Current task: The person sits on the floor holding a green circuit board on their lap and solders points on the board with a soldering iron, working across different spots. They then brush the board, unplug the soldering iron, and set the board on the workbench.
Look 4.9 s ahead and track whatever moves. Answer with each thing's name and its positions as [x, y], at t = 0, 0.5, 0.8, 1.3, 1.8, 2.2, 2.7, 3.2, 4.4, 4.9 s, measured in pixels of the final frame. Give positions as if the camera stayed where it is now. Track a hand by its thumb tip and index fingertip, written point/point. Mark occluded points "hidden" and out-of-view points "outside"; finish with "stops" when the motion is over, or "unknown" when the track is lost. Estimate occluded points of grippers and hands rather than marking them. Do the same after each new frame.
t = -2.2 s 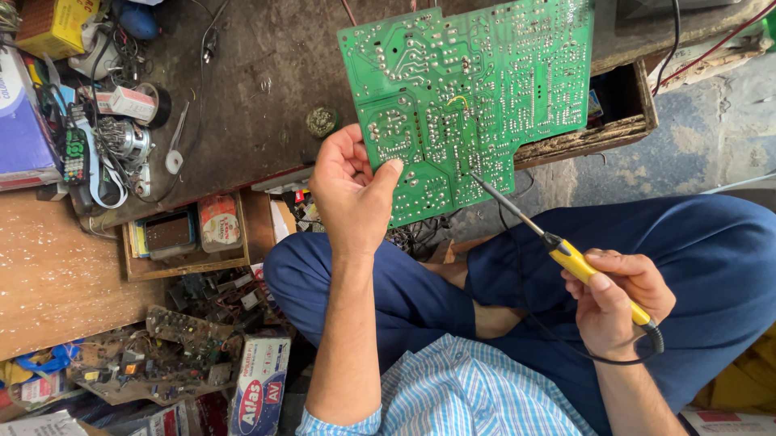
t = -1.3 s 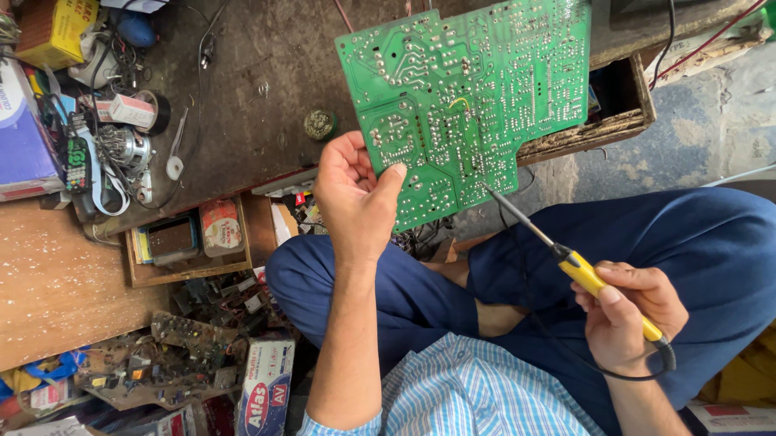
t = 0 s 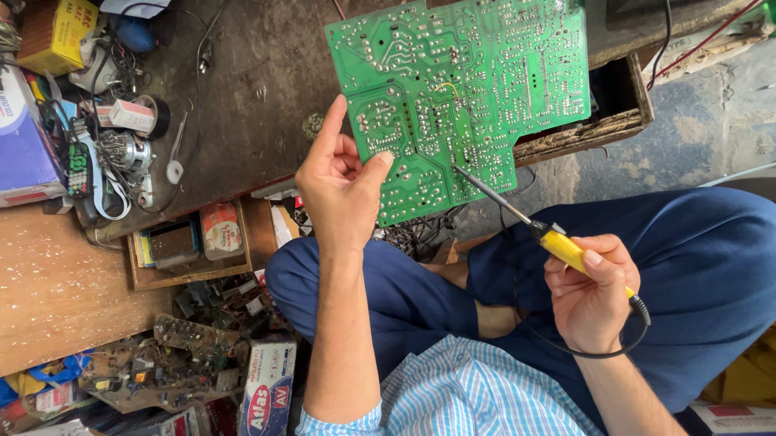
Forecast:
yellow soldering iron: [552, 240] [561, 236] [553, 238] [556, 238] [606, 242] [576, 240] [572, 233] [571, 231] [569, 239] [561, 239]
right hand: [596, 254]/[578, 250] [601, 251]/[585, 246] [595, 253]/[580, 248] [598, 253]/[582, 247] [652, 268]/[638, 265] [619, 257]/[611, 252] [616, 249]/[604, 244] [617, 244]/[599, 243] [609, 254]/[598, 251] [601, 256]/[587, 256]

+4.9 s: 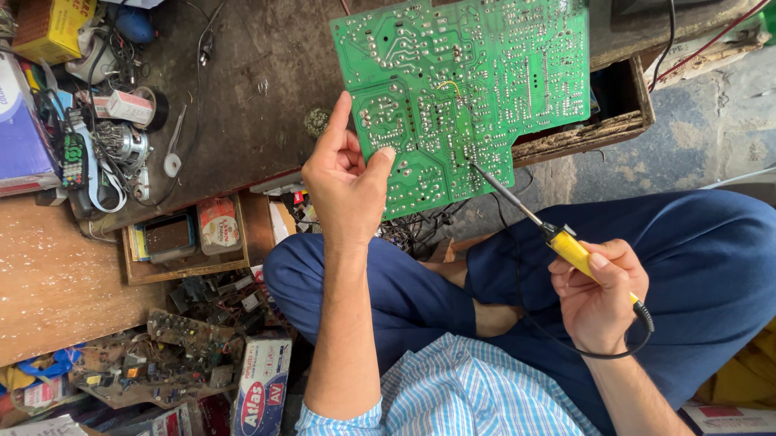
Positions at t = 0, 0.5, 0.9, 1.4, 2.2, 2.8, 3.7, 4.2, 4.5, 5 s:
green circuit board: [463, 94] [464, 93] [464, 97] [463, 98] [464, 94] [447, 61] [433, 40] stops
yellow soldering iron: [560, 241] [613, 238] [561, 254] [547, 252] [593, 263] outside [522, 171] [541, 169] [617, 206] [687, 150]
left hand: [386, 152]/[346, 94] [386, 152]/[346, 92] [390, 155]/[351, 96] [390, 156]/[351, 99] [387, 155]/[349, 99] [374, 112]/[328, 85] [375, 107]/[331, 101] [378, 31]/[369, 9] [407, 39]/[414, 28] [431, 55]/[440, 49]
right hand: [600, 258]/[586, 257] [651, 263]/[637, 263] [598, 277]/[597, 270] [574, 270]/[579, 259] [620, 297]/[633, 289] [726, 271]/[762, 249] [505, 151]/[502, 144] [534, 145]/[519, 150] [599, 215]/[577, 210] [647, 212]/[626, 208]

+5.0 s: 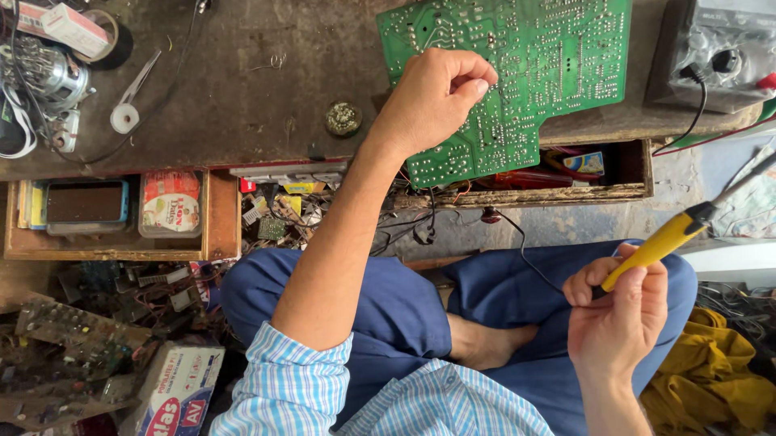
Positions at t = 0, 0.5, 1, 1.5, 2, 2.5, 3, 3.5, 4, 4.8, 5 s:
yellow soldering iron: [683, 226] [646, 210] [593, 209] [588, 209] [571, 204] [563, 198] [569, 188] [581, 184] [610, 201] hidden hidden
left hand: [482, 87]/[489, 83] [483, 94]/[489, 81] [482, 104]/[487, 91] [482, 103]/[487, 91] [483, 102]/[487, 91] [483, 103]/[489, 91] [484, 103]/[492, 92] [485, 103]/[492, 90] [485, 105]/[491, 90] [424, 247]/[395, 227] [454, 228]/[411, 191]
right hand: [642, 271]/[622, 264] [623, 261]/[619, 240] [596, 250]/[607, 227] [600, 244]/[621, 227] [587, 237]/[601, 213] [579, 234]/[592, 209] [587, 224]/[597, 197] [603, 216]/[615, 190] [632, 246]/[647, 228] [496, 171]/[492, 170] [462, 166]/[463, 167]

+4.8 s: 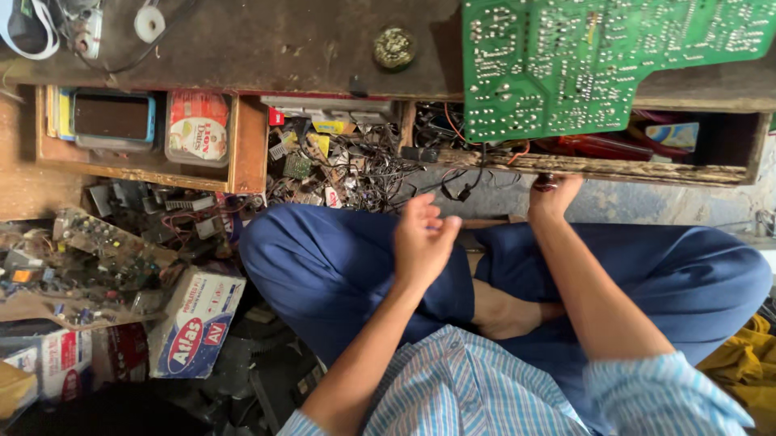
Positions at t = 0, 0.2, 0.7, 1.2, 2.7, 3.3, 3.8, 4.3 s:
green circuit board: [600, 46] [600, 46] [600, 46] [600, 46] [600, 46] [600, 46] [600, 46] [608, 5]
yellow toothbrush: hidden hidden hidden hidden hidden [555, 140] [686, 184] [704, 30]
wooden tool drawer with knob: [582, 148] [582, 148] [582, 148] [582, 148] [570, 154] [562, 183] stops
black power cord with plug: [467, 182] [474, 182] [490, 227] [472, 221] [414, 262] [391, 216] [449, 177] [451, 165]
left hand: [463, 207]/[434, 180] [498, 190]/[457, 142] [535, 247]/[541, 255] [567, 352]/[586, 286] [494, 187]/[475, 163] [445, 159]/[480, 172] [541, 137]/[540, 143] [540, 126]/[541, 140]
right hand: [558, 130]/[552, 129] [518, 120]/[518, 121] [513, 227]/[504, 220] [613, 327]/[592, 320] [585, 208]/[581, 161] [576, 158]/[577, 132] [709, 197]/[719, 168] [709, 79]/[725, 36]

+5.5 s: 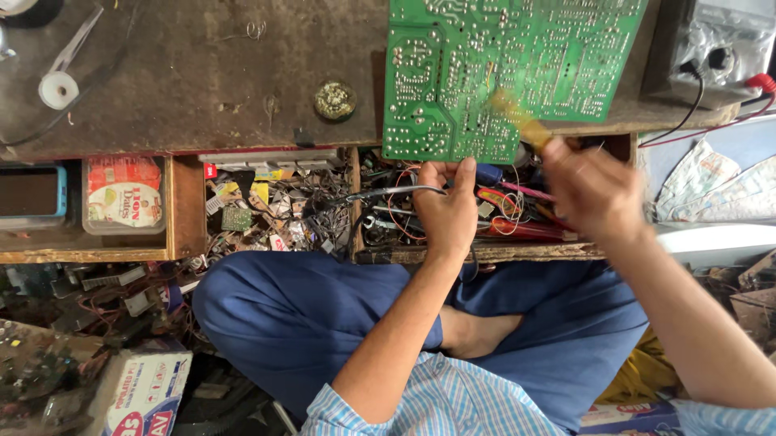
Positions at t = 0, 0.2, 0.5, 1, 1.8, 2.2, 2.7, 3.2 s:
yellow toothbrush: [533, 128] [563, 102] [514, 156] [551, 177] [532, 202] stops
black power cord with plug: [400, 190] [403, 190] [404, 188] [408, 191] [346, 342] [344, 346] [349, 345] [351, 346]
left hand: [471, 149]/[464, 158] [473, 149]/[464, 159] [472, 150]/[463, 160] [473, 151]/[474, 160] [415, 262]/[427, 267] [408, 261]/[424, 269] [410, 261]/[424, 266] [413, 265]/[423, 264]
right hand: [548, 145]/[540, 133] [558, 134]/[550, 139] [534, 152]/[527, 146] [548, 177]/[561, 160] [512, 148]/[552, 80] [516, 152]/[530, 73] [516, 153]/[528, 79] [504, 277]/[506, 272]

